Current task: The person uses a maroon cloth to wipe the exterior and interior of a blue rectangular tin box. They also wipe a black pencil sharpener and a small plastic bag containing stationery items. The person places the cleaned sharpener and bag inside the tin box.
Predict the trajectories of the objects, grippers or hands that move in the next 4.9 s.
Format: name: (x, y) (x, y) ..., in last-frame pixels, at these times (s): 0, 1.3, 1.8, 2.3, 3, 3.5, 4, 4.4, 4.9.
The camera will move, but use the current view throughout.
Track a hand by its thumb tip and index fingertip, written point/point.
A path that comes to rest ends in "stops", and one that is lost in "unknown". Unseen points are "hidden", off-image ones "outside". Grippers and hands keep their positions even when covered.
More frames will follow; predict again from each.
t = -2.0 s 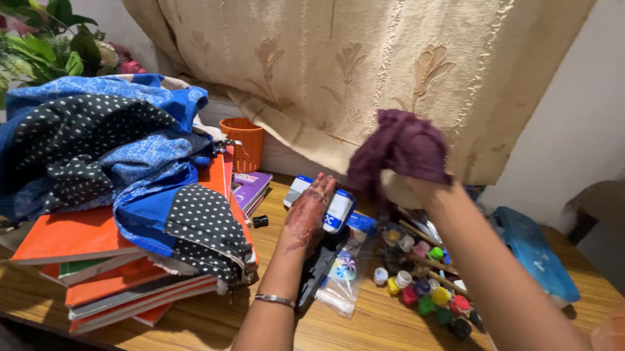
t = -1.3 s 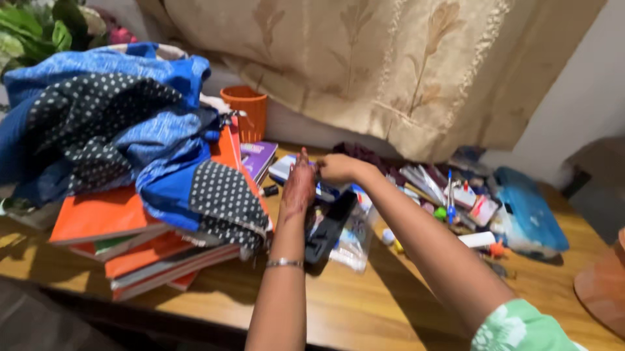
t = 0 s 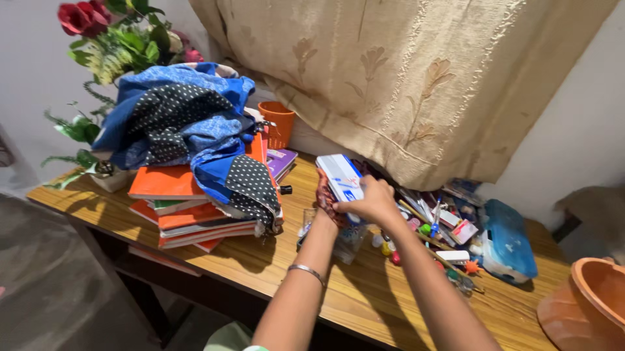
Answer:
maroon cloth: hidden hidden hidden hidden (422, 137) (368, 198) (382, 223) (332, 251) (351, 202)
blue rectangular tin box: (342, 183) (318, 196) (347, 188) (356, 189) (367, 196) (367, 213) (352, 226) (300, 252) (339, 231)
left hand: (318, 168)/(346, 158) (291, 172)/(318, 157) (325, 167)/(355, 157) (333, 167)/(366, 158) (346, 176)/(382, 167) (357, 192)/(373, 169) (348, 222)/(344, 204) (299, 239)/(297, 221) (330, 222)/(331, 205)
right hand: (335, 208)/(361, 183) (459, 188)/(459, 184) (431, 192)/(426, 185) (435, 162)/(436, 157) (481, 103)/(481, 94) (388, 184)/(394, 174) (390, 237)/(387, 208) (329, 277)/(346, 236) (347, 191)/(352, 178)

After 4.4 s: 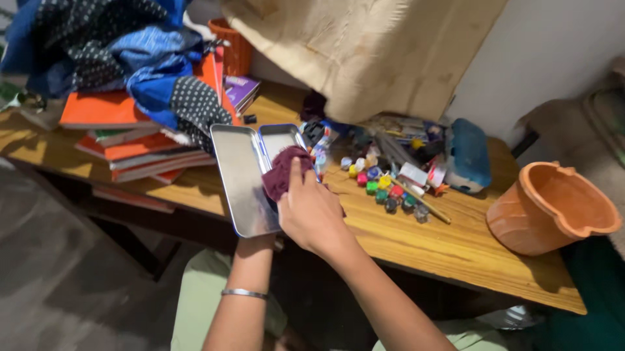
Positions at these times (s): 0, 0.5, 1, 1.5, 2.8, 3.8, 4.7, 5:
maroon cloth: (287, 171) (308, 124) (357, 115) (339, 111) (332, 119) (326, 126) (337, 124) (320, 113)
blue rectangular tin box: (260, 175) (297, 153) (320, 139) (319, 136) (315, 139) (309, 145) (308, 144) (307, 151)
left hand: (257, 163)/(256, 147) (286, 145)/(288, 129) (312, 113)/(316, 97) (313, 112)/(318, 99) (311, 123)/(318, 110) (285, 131)/(309, 122) (289, 124)/(305, 109) (295, 130)/(310, 114)
right hand: (284, 193)/(301, 156) (303, 112)/(308, 99) (373, 94)/(369, 80) (332, 129)/(335, 106) (328, 125)/(326, 103) (330, 128)/(331, 117) (336, 100)/(352, 79) (310, 129)/(320, 105)

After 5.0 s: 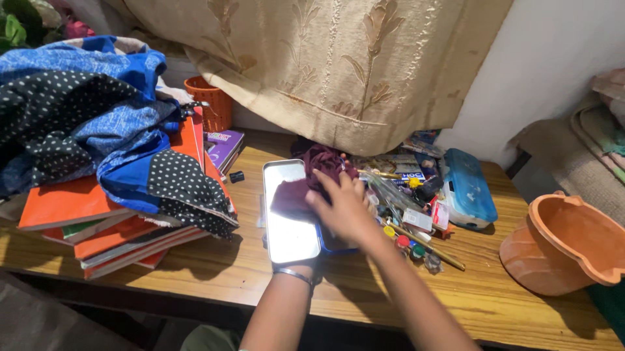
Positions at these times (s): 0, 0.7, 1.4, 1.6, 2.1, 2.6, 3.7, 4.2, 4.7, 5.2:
maroon cloth: (317, 175) (380, 154) (324, 160) (323, 196) (325, 169) (326, 200) (366, 159) (422, 198) (419, 197) (340, 197)
blue rectangular tin box: (307, 214) (366, 191) (356, 184) (339, 175) (350, 189) (353, 178) (353, 192) (345, 180) (353, 185) (337, 173)
left hand: (292, 193)/(306, 174) (314, 170)/(349, 156) (297, 170)/(325, 161) (292, 166)/(324, 159) (309, 161)/(322, 169) (305, 161)/(328, 159) (314, 172)/(329, 152) (311, 175)/(322, 162) (313, 171)/(326, 160) (310, 165)/(342, 159)
right hand: (309, 195)/(316, 166) (364, 179)/(373, 151) (326, 183)/(318, 160) (333, 221)/(315, 204) (335, 169)/(331, 156) (326, 207)/(342, 205) (369, 166)/(370, 144) (430, 188)/(438, 177) (394, 205)/(423, 183) (326, 207)/(351, 172)

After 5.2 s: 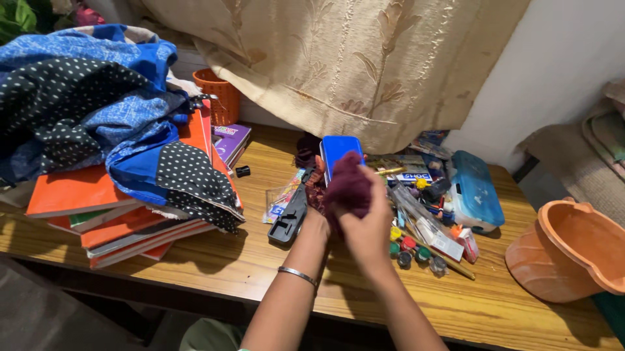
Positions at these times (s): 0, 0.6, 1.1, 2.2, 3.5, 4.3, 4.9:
maroon cloth: (348, 190) (344, 137) (320, 194) (384, 202) (320, 180) (373, 168) (363, 166)
blue rectangular tin box: (343, 166) (358, 195) (340, 166) (338, 168) (344, 171) (351, 186) (359, 147)
left hand: (315, 157)/(349, 151) (326, 156)/(358, 147) (315, 155)/(345, 140) (302, 154)/(342, 143) (318, 157)/(345, 143) (324, 155)/(346, 156) (339, 142)/(367, 143)
right hand: (333, 200)/(360, 164) (343, 157)/(345, 117) (326, 217)/(316, 176) (370, 197)/(385, 184) (333, 205)/(319, 164) (363, 172)/(389, 153) (351, 194)/(366, 154)

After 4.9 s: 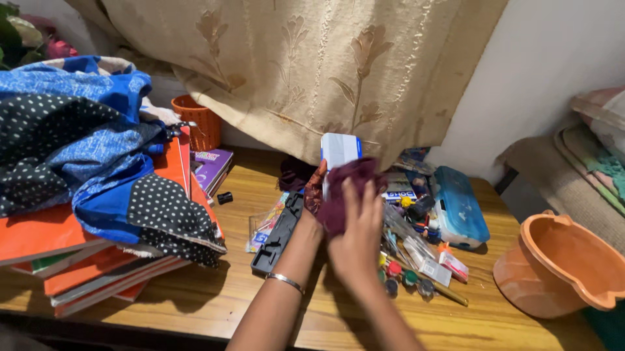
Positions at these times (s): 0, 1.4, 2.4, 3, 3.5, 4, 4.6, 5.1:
maroon cloth: (347, 190) (280, 220) (332, 192) (331, 178) (294, 187) (300, 212) (301, 200) (366, 218)
blue rectangular tin box: (343, 168) (304, 176) (311, 189) (308, 190) (306, 200) (289, 192) (280, 192) (281, 214)
left hand: (323, 164)/(351, 164) (275, 158)/(313, 144) (289, 160)/(315, 148) (292, 165)/(324, 158) (300, 190)/(319, 175) (305, 182)/(326, 163) (294, 184)/(308, 167) (289, 178)/(319, 165)
right hand: (336, 219)/(349, 178) (293, 239)/(286, 206) (316, 203)/(336, 183) (309, 207)/(344, 170) (275, 196)/(303, 164) (309, 234)/(312, 208) (305, 218)/(322, 195) (342, 210)/(370, 197)

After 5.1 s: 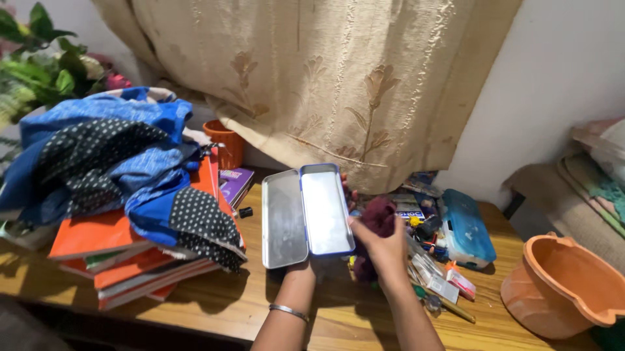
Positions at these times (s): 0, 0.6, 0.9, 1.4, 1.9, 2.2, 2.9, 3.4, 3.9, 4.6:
maroon cloth: (375, 229) (352, 241) (345, 251) (351, 254) (356, 245) (359, 245) (409, 205) (431, 203) (344, 199) (357, 199)
blue rectangular tin box: (308, 214) (319, 201) (276, 190) (292, 193) (296, 194) (304, 200) (306, 253) stops
black plastic tray: (287, 249) (287, 249) (287, 249) (287, 249) (287, 249) (287, 249) (287, 249) (287, 249) (311, 256) (326, 224)
left hand: (309, 191)/(335, 181) (270, 203)/(277, 191) (247, 198)/(248, 196) (277, 183)/(265, 187) (277, 185)/(251, 199) (282, 177)/(245, 190) (321, 178)/(319, 182) (349, 170)/(337, 174) (306, 271)/(298, 255) (319, 192)/(314, 182)
right hand: (354, 221)/(379, 211) (344, 215)/(350, 212) (340, 227)/(350, 222) (347, 232)/(354, 226) (355, 224)/(358, 220) (358, 225)/(360, 222) (449, 163)/(399, 174) (457, 180)/(444, 170) (350, 181)/(349, 171) (348, 181)/(342, 154)

